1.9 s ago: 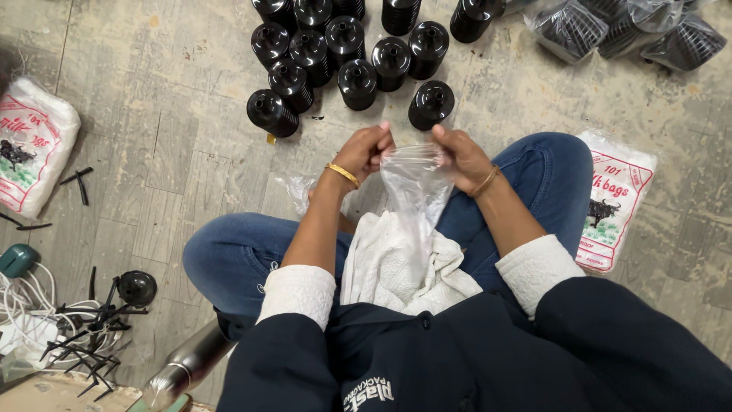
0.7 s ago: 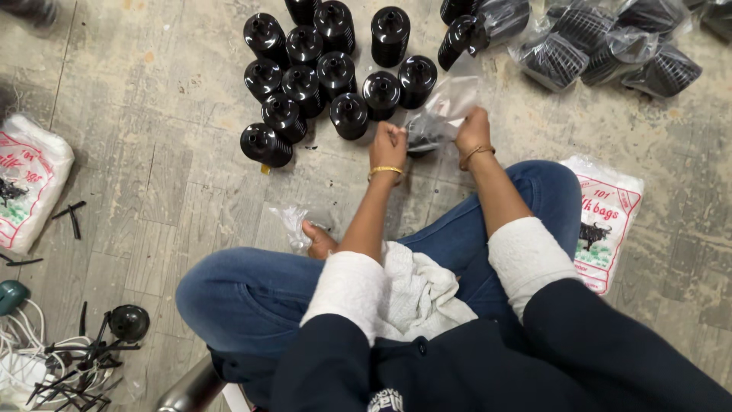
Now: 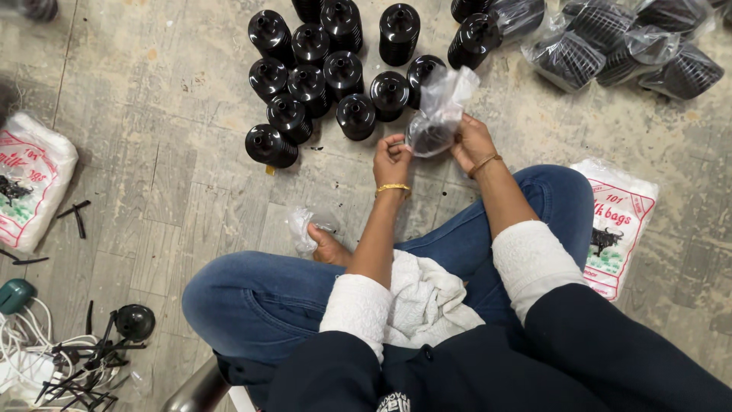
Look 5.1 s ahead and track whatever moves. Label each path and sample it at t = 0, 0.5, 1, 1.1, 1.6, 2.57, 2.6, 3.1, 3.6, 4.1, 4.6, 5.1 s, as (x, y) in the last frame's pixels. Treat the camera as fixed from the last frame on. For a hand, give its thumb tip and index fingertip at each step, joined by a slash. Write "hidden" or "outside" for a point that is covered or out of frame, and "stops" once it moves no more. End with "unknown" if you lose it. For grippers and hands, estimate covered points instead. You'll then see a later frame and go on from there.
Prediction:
clear plastic bag: (440, 112) (430, 133) (399, 185) (400, 187) (396, 181) (399, 185) (397, 186) (400, 205) (395, 191) (398, 191) (403, 188) (408, 185)
stack of black plastic lids: (429, 134) (420, 136) (397, 199) (399, 207) (395, 202) (397, 203) (395, 204) (397, 221) (392, 207) (397, 208) (402, 205) (407, 202)
left hand: (408, 144)/(402, 134) (395, 143)/(395, 138) (397, 126)/(402, 121) (389, 130)/(397, 125) (375, 175)/(368, 168) (381, 174)/(387, 168) (384, 176)/(391, 170) (396, 190)/(417, 182) (404, 175)/(402, 160) (398, 174)/(397, 166) (399, 187)/(401, 171) (400, 173)/(399, 164)
right hand: (447, 121)/(440, 108) (438, 122)/(439, 118) (424, 138)/(417, 140) (423, 149)/(416, 151) (424, 171)/(426, 160) (415, 169)/(405, 158) (413, 170)/(403, 159) (409, 185)/(404, 178) (407, 182)/(400, 176) (413, 169)/(405, 173) (415, 170)/(410, 168) (408, 175)/(406, 168)

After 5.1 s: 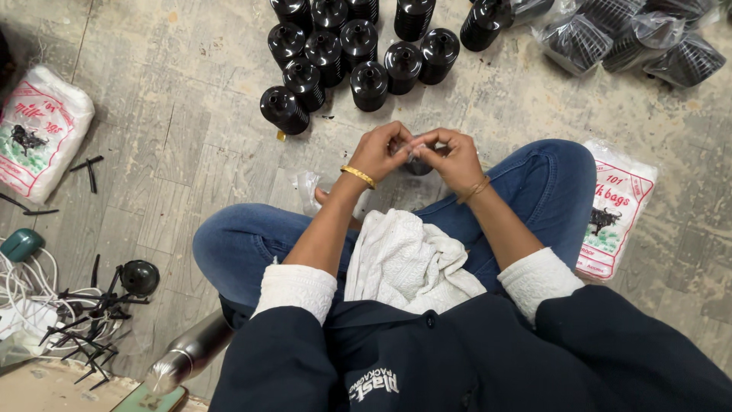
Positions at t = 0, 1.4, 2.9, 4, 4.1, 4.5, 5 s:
clear plastic bag: (416, 161) (407, 158) (412, 164) (418, 167) (415, 165) (398, 170) hidden
stack of black plastic lids: (417, 164) (407, 163) (414, 166) (420, 169) (416, 167) (398, 173) hidden
left hand: (409, 150)/(408, 140) (408, 131)/(411, 132) (405, 144)/(406, 137) (403, 147)/(409, 145) (402, 151)/(405, 149) (395, 149)/(390, 144) (284, 85)/(247, 73)
right hand: (416, 151)/(415, 144) (419, 133)/(427, 128) (417, 144)/(414, 142) (415, 149)/(415, 146) (414, 152)/(415, 149) (408, 171)/(415, 155) (609, 38)/(640, 11)

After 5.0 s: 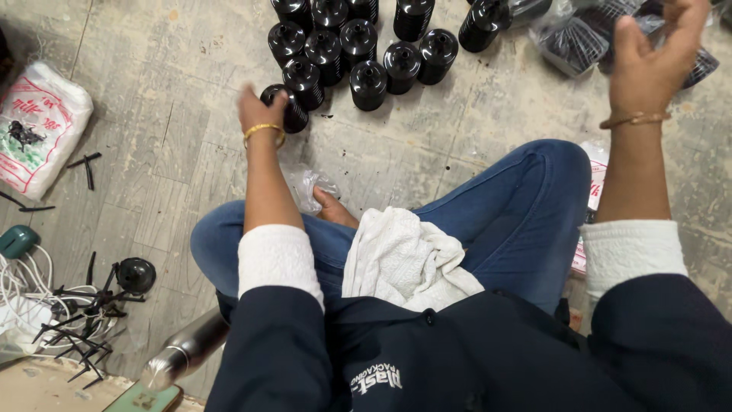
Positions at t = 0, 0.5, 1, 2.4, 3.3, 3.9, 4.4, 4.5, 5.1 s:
stack of black plastic lids: (286, 109) (398, 144) stops
clear plastic bag: (309, 188) (309, 188) (319, 165) (398, 207) (434, 187) (446, 161) (403, 128) (404, 129) (411, 136)
left hand: (284, 85)/(246, 72) (398, 146)/(378, 115) (329, 131)/(318, 136) (397, 140)/(399, 130) (393, 140)/(398, 135) (385, 131)/(386, 141) (375, 136)/(372, 129) (376, 136)/(377, 131) (379, 148)/(375, 148)
right hand: (605, 42)/(635, 15) (438, 149)/(437, 136) (443, 135)/(441, 130) (400, 156)/(401, 153) (412, 155)/(410, 145) (440, 143)/(421, 139) (420, 122)/(420, 120) (417, 122)/(419, 120) (416, 132)/(415, 131)

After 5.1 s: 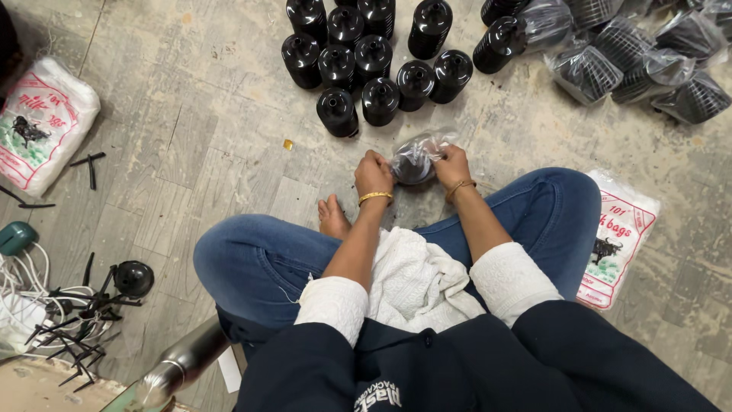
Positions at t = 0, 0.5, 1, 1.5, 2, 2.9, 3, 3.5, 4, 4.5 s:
stack of black plastic lids: (412, 165) (408, 167) (411, 170) (429, 165) (460, 233) (378, 220) (366, 209) (397, 173) (410, 209) (412, 213)
clear plastic bag: (420, 154) (418, 162) (416, 165) (423, 162) (429, 170) (380, 174) (372, 168) (402, 152) (406, 195) (404, 200)
left hand: (385, 161)/(381, 161) (384, 163)/(378, 161) (385, 162)/(380, 160) (385, 132)/(383, 133) (417, 109)/(418, 106) (374, 150)/(368, 142) (367, 153)/(357, 144) (387, 151)/(386, 143) (390, 178)/(394, 170) (414, 180)/(410, 168)
right hand: (424, 148)/(423, 147) (435, 165)/(431, 166) (429, 160)/(437, 155) (447, 138)/(442, 133) (462, 142)/(456, 135) (434, 165)/(438, 155) (427, 167)/(431, 157) (422, 144)/(419, 138) (404, 175)/(407, 173) (416, 170)/(417, 171)

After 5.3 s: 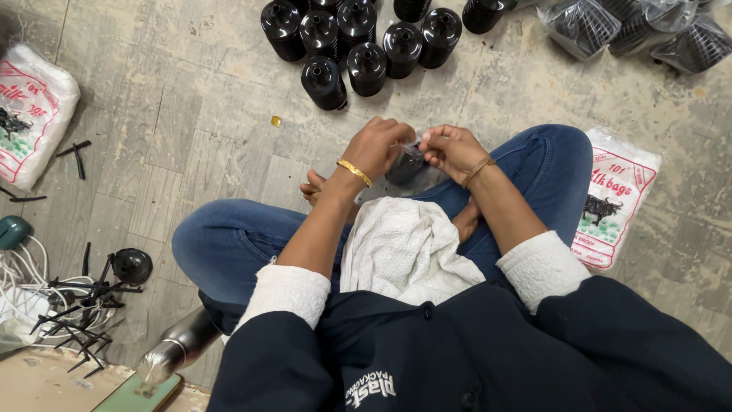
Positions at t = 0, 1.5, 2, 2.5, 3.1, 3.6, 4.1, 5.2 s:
stack of black plastic lids: (406, 167) (416, 176) (412, 171) (417, 164) (411, 165) (412, 171) (414, 174) (428, 140)
clear plastic bag: (409, 167) (416, 176) (413, 171) (417, 162) (411, 162) (412, 167) (414, 171) (428, 137)
left hand: (397, 147)/(407, 142) (411, 168)/(433, 159) (419, 151)/(439, 122) (420, 154)/(428, 118) (412, 148)/(410, 141) (410, 140)/(414, 138) (419, 145)/(429, 133) (415, 141)/(417, 132)
right hand: (424, 136)/(424, 136) (425, 150)/(422, 152) (427, 159)/(418, 157) (430, 141)/(418, 140) (432, 138)/(425, 132) (434, 141)/(428, 134) (430, 139)/(425, 140) (428, 144)/(422, 143)

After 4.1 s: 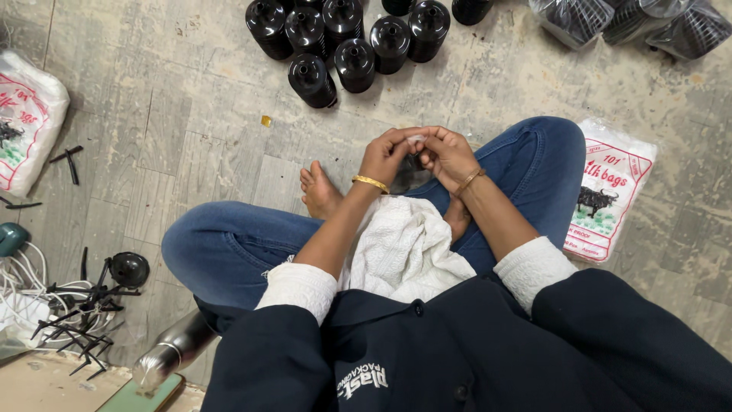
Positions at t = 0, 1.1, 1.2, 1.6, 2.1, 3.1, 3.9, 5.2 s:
stack of black plastic lids: (408, 172) (421, 137) (420, 135) (417, 115) (409, 141) (413, 143) (405, 165) (413, 172)
clear plastic bag: (408, 168) (421, 134) (420, 132) (416, 115) (409, 139) (411, 142) (402, 163) (412, 170)
left hand: (412, 142)/(423, 130) (408, 138)/(410, 129) (408, 136)/(410, 127) (407, 131)/(404, 125) (409, 132)/(406, 125) (407, 133)/(402, 130) (384, 142)/(381, 141) (400, 143)/(397, 139)
right hand: (424, 136)/(419, 136) (421, 141)/(415, 140) (419, 140)/(415, 137) (417, 131)/(419, 123) (422, 128)/(420, 124) (418, 131)/(423, 126) (403, 152)/(401, 153) (409, 135)/(406, 138)

